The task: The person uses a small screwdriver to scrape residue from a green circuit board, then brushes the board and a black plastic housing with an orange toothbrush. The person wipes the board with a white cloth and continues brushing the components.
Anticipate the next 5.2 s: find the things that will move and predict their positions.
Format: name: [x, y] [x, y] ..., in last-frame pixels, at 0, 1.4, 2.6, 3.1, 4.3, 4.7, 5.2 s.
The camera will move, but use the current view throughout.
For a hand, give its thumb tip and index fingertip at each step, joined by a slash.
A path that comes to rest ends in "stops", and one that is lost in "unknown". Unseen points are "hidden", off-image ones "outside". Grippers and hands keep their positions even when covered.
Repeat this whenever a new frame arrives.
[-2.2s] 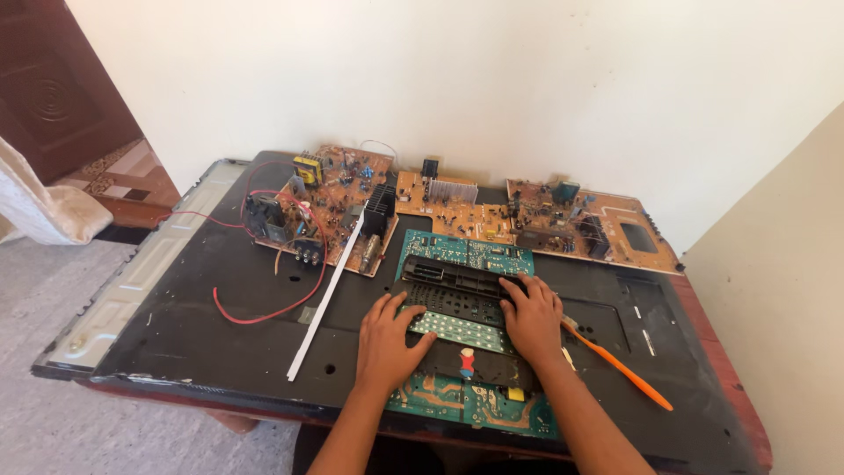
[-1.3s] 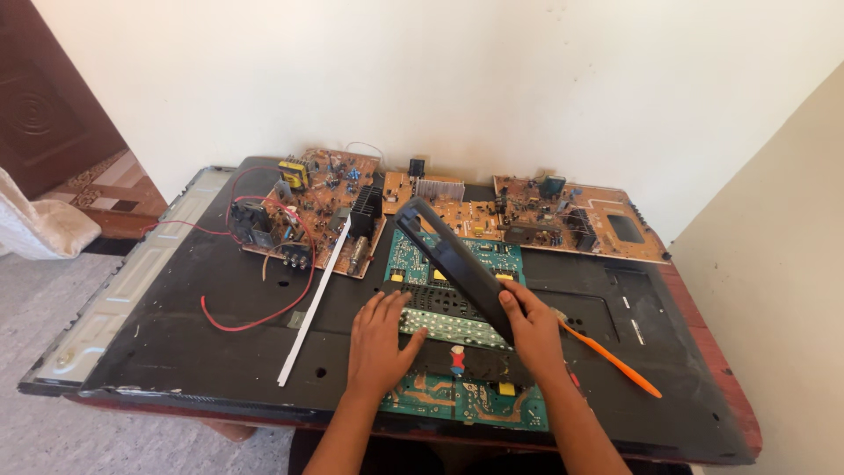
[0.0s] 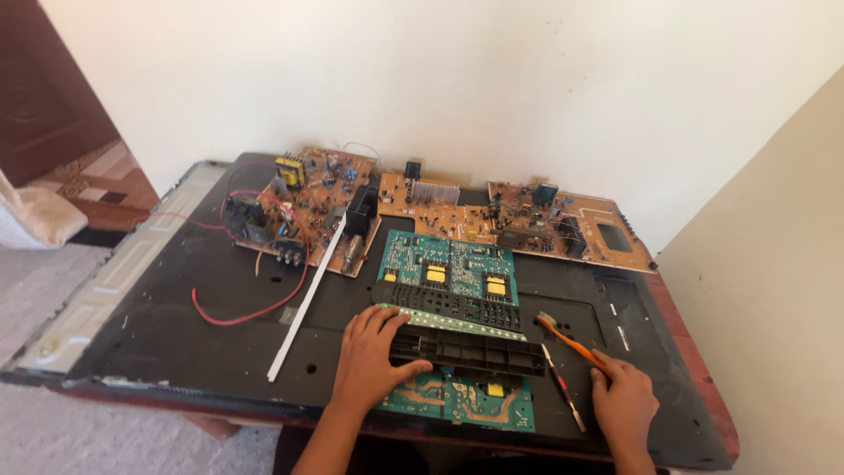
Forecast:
black plastic remote housing: [467, 351] [470, 349] [450, 343] [449, 344] [459, 353] stops
orange toothbrush: [585, 352] [452, 364] [454, 358] [436, 360] [482, 350] [458, 344] [470, 343]
right hand: [597, 371]/[596, 351] [471, 374]/[460, 358] [475, 364]/[459, 350] [461, 363]/[441, 356] [506, 359]/[491, 345] [477, 351]/[465, 342] [488, 348]/[477, 337]

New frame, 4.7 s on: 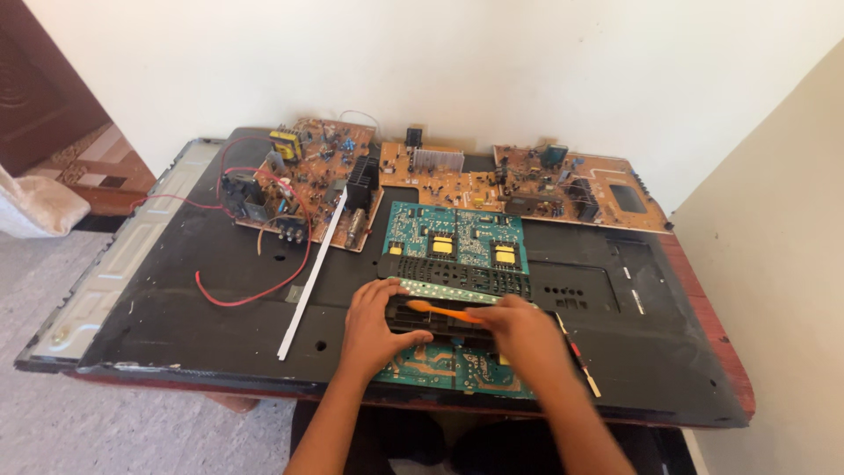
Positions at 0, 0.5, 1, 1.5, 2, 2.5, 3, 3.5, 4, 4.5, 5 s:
orange toothbrush: [466, 317] [477, 316] [445, 309] [444, 311] [434, 329] [457, 326] [472, 331] [486, 326] [523, 315] [546, 316] [506, 324]
left hand: [432, 341]/[404, 294] [431, 341]/[402, 294] [429, 338]/[400, 291] [429, 340]/[402, 293] [425, 337]/[390, 268] [425, 336]/[402, 282] [424, 336]/[408, 291] stops
right hand: [484, 324]/[472, 314] [495, 320]/[484, 309] [463, 315]/[448, 305] [462, 318]/[449, 308] [454, 338]/[436, 324] [475, 335]/[459, 318] [488, 342]/[475, 326] [506, 338]/[487, 319] [546, 322]/[530, 306] [571, 323]/[556, 309] [535, 331]/[518, 317]

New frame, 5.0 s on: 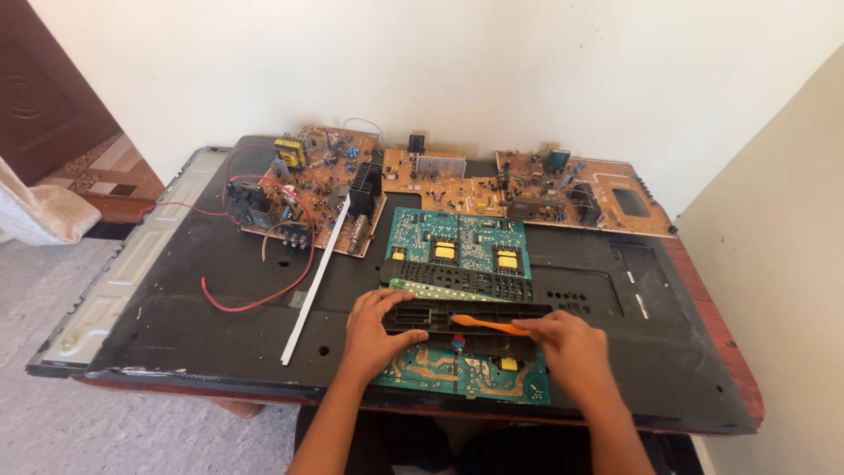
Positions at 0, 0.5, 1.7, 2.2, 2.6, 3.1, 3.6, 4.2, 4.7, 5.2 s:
orange toothbrush: [509, 329] [509, 337] [539, 348] [539, 347] [539, 346] [543, 346] [527, 324] [505, 336] [540, 344] [600, 355]
right hand: [538, 336]/[521, 322] [538, 341]/[521, 330] [575, 351]/[551, 342] [569, 350]/[551, 343] [572, 352]/[550, 342] [569, 349]/[551, 341] [554, 341]/[541, 325] [525, 346]/[515, 331] [560, 352]/[547, 337] [625, 369]/[616, 354]

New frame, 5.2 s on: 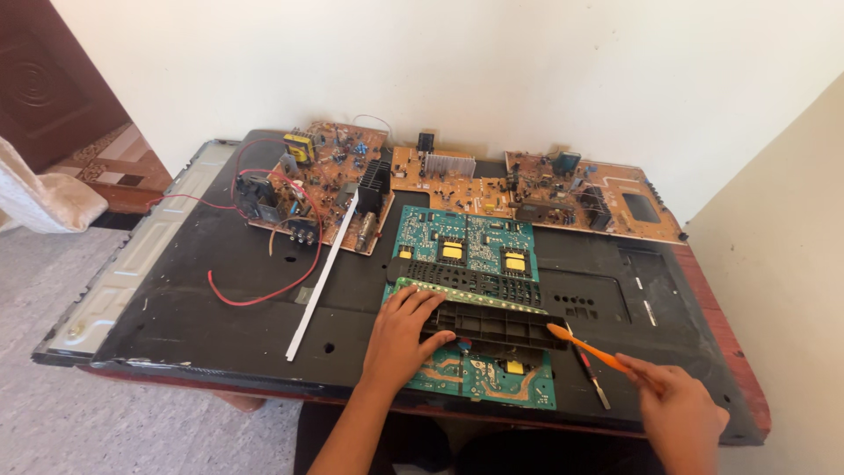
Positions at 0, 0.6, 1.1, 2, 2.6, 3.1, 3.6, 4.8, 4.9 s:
orange toothbrush: [607, 359] [597, 347] [612, 350] [568, 336] [548, 356] [561, 359] [496, 348] [514, 361] [550, 361]
right hand: [633, 373]/[623, 358] [628, 354]/[616, 344] [638, 358]/[630, 348] [594, 340]/[581, 334] [578, 364]/[570, 353] [587, 363]/[578, 354] [520, 360]/[510, 346] [544, 374]/[523, 357] [571, 379]/[556, 363]

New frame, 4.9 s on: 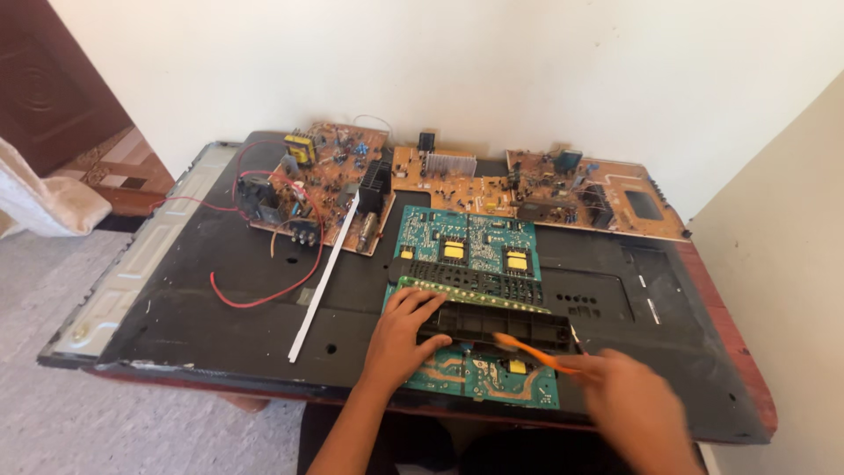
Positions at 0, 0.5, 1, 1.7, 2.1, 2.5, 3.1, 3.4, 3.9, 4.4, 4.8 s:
orange toothbrush: [553, 363] [615, 308] [607, 298] [577, 303] [473, 351] [585, 363] [590, 360] [484, 345] [540, 349] [539, 359] [468, 333]
left hand: [449, 345]/[443, 297] [431, 339]/[435, 284] [414, 313]/[411, 298] [438, 314]/[424, 294] [455, 334]/[438, 298] [457, 335]/[440, 302] [458, 336]/[440, 301] [457, 333]/[438, 300] [459, 336]/[439, 301] [457, 331]/[432, 292] [455, 338]/[417, 275]
right hand: [574, 381]/[559, 365] [605, 334]/[609, 344] [570, 345]/[589, 334] [567, 323]/[586, 337] [496, 383]/[489, 340] [587, 386]/[592, 348] [587, 376]/[586, 350] [501, 370]/[494, 336] [551, 375]/[548, 341] [557, 381]/[545, 351] [484, 347]/[472, 323]

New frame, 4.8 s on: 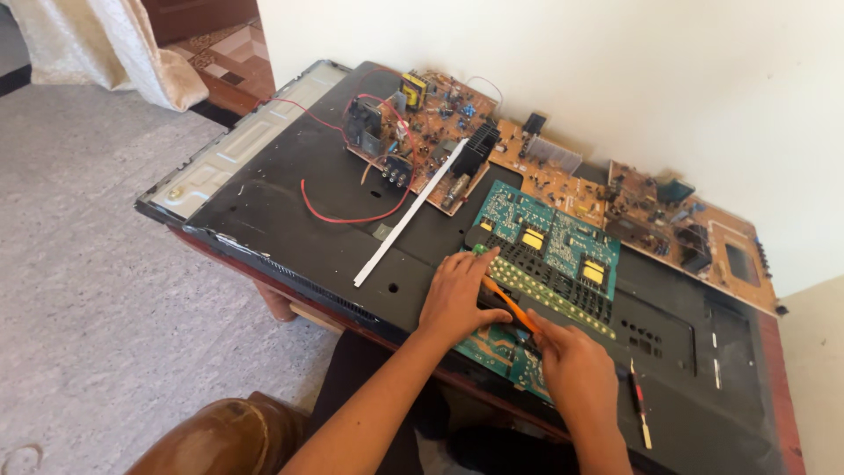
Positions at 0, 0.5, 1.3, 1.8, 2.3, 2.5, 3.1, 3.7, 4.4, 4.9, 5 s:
black plastic remote housing: [531, 311] [531, 308] [531, 312] [530, 314] [532, 312] [532, 314] [534, 317] [541, 317] [551, 319] stops
orange toothbrush: [526, 321] [531, 319] [523, 307] [562, 326] [557, 316] [587, 329] [542, 338] [534, 341] [569, 351] [623, 374] [575, 351]
left hand: [510, 321]/[493, 249] [510, 315]/[492, 249] [501, 317]/[485, 239] [500, 318]/[487, 242] [501, 317]/[489, 242] [500, 316]/[490, 244] [501, 317]/[492, 246] [498, 286]/[499, 263] [507, 310]/[500, 278] stops
right hand: [539, 340]/[534, 313] [550, 338]/[543, 313] [539, 322]/[529, 303] [578, 336]/[573, 319] [572, 334]/[569, 317] [597, 344]/[595, 327] [562, 357]/[556, 335] [559, 362]/[545, 333] [589, 386]/[590, 367] [633, 403]/[633, 376] [593, 386]/[592, 358]

